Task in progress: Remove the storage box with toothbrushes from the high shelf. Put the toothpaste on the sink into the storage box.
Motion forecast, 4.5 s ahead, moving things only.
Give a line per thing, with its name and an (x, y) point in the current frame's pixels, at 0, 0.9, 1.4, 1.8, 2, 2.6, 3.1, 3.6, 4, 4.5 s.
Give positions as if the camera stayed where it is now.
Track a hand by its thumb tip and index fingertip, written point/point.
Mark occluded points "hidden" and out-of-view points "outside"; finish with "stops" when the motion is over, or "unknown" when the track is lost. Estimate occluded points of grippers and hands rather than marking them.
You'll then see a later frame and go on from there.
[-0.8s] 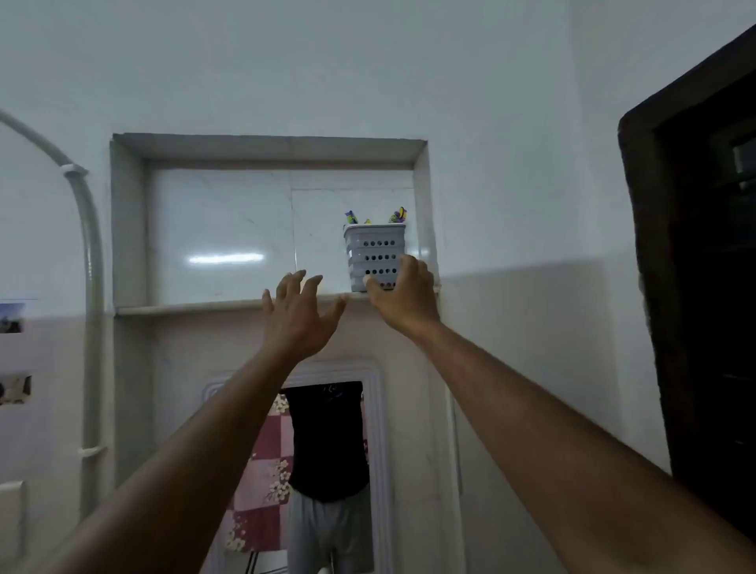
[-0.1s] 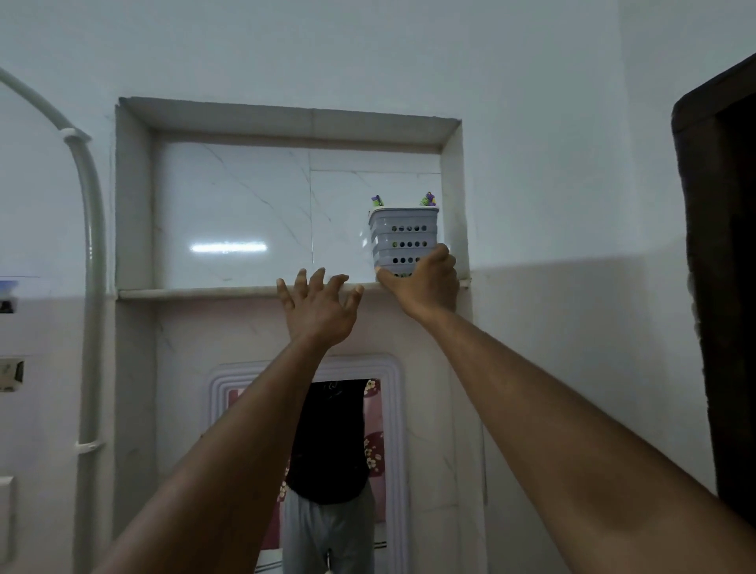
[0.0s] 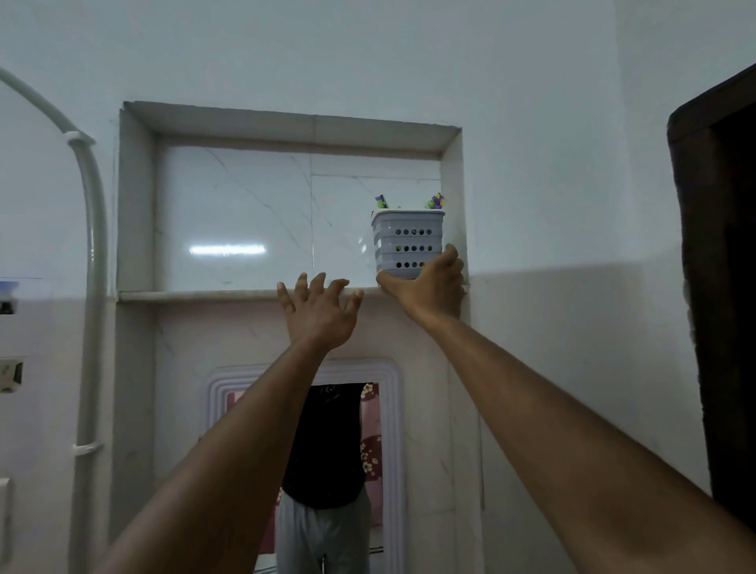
gray perforated toothbrush box: (409, 244) (440, 417) outside outside outside outside outside outside outside outside
left hand: (359, 291)/(344, 281) (366, 416)/(346, 398) outside outside outside outside outside outside outside outside
right hand: (378, 276)/(444, 250) (387, 422)/(477, 387) outside outside outside outside outside outside outside outside

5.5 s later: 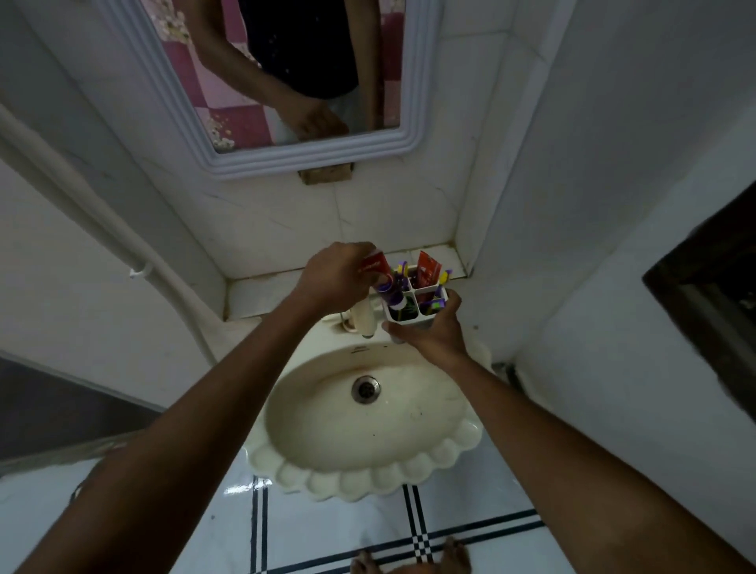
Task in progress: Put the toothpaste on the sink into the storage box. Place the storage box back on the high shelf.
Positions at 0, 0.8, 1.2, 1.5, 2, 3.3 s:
gray perforated toothbrush box: (415, 301) (413, 303) (439, 242) (505, 47) hidden hidden
red toothpaste tube: (428, 270) (425, 262) (460, 172) outside hidden hidden
red and purple toothpaste tube: (386, 283) (406, 297) (436, 221) outside hidden hidden
left hand: (377, 273)/(374, 265) (373, 259)/(368, 250) (381, 227)/(367, 194) (386, 47)/outside unknown
right hand: (386, 327)/(437, 291) (385, 314)/(433, 280) (406, 241)/(475, 193) outside unknown

